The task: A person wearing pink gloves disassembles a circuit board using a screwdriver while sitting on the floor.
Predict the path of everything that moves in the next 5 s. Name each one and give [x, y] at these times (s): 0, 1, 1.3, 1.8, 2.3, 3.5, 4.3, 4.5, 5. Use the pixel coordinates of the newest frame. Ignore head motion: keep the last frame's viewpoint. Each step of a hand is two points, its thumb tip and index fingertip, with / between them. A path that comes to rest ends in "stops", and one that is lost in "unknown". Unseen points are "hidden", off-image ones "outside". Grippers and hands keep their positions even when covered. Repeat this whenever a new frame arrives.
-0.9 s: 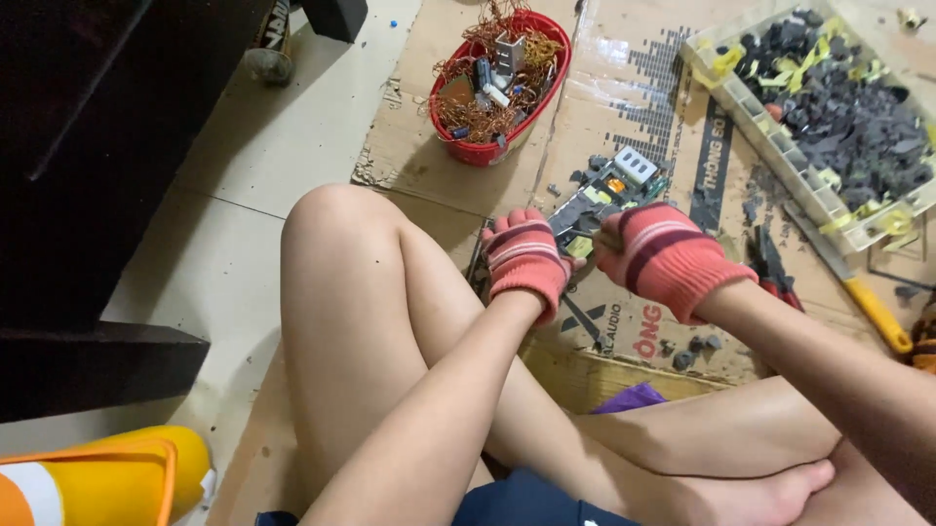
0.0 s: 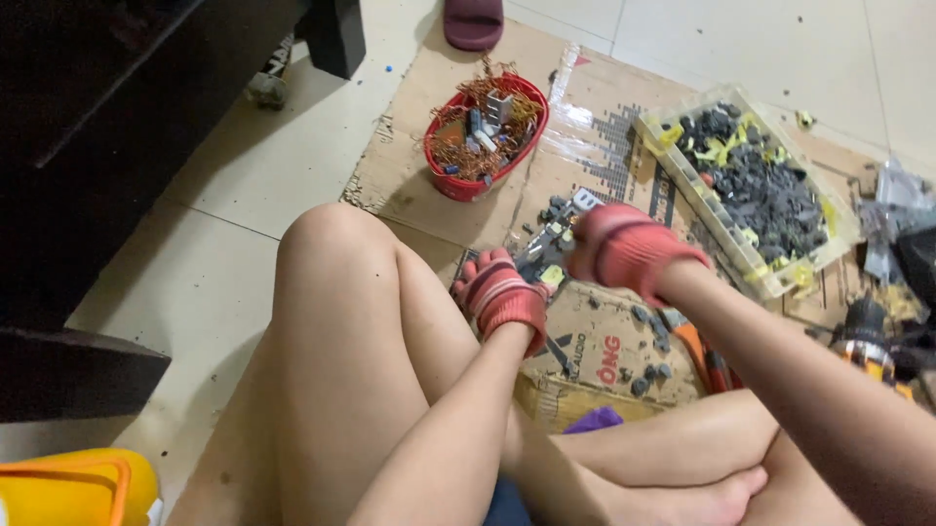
circuit board with metal heat sinks: [553, 245] [545, 267] [551, 280] [561, 281] [557, 280] [567, 287] [555, 270] [590, 230] [593, 281]
left hand: [545, 285]/[507, 266] [529, 259]/[509, 252] [531, 249]/[508, 238] [528, 247]/[500, 241] [528, 259]/[501, 253] [523, 242]/[497, 245] [529, 233]/[539, 251] [565, 244]/[562, 247] [544, 268]/[533, 275]
right hand: [571, 269]/[583, 262] [548, 243]/[546, 229] [565, 256]/[568, 253] [561, 242]/[566, 249] [550, 259]/[561, 255] [599, 232]/[591, 242] [563, 243]/[557, 256] [582, 255]/[575, 259] [576, 306]/[563, 308]

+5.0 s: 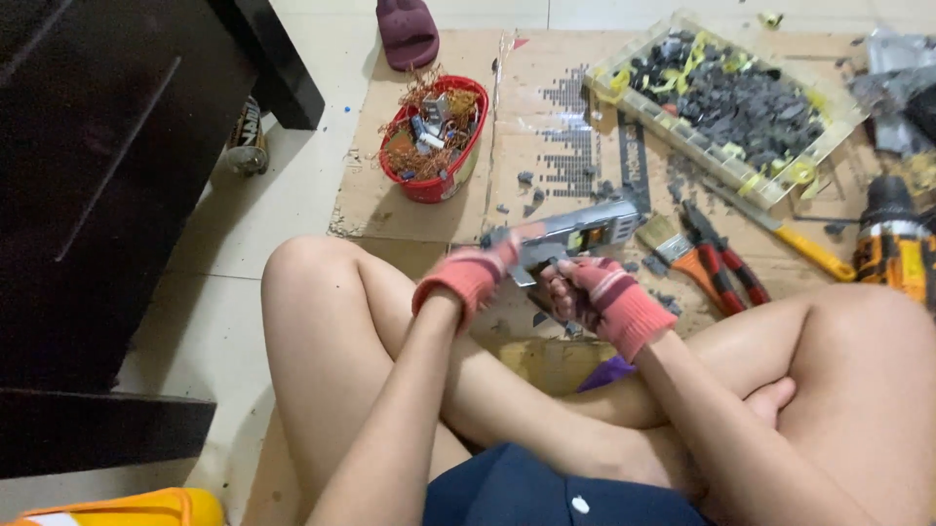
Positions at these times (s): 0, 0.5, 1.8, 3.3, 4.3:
circuit board with metal heat sinks: [565, 238] [575, 223] [573, 222] [557, 201] [563, 212]
left hand: [508, 239]/[506, 249] [548, 189]/[529, 216] [569, 253]/[578, 266] [551, 197]/[562, 201] [556, 225]/[568, 233]
right hand: [554, 267]/[544, 272] [577, 269]/[575, 281] [585, 293]/[571, 293] [569, 283]/[553, 304] [564, 304]/[550, 338]

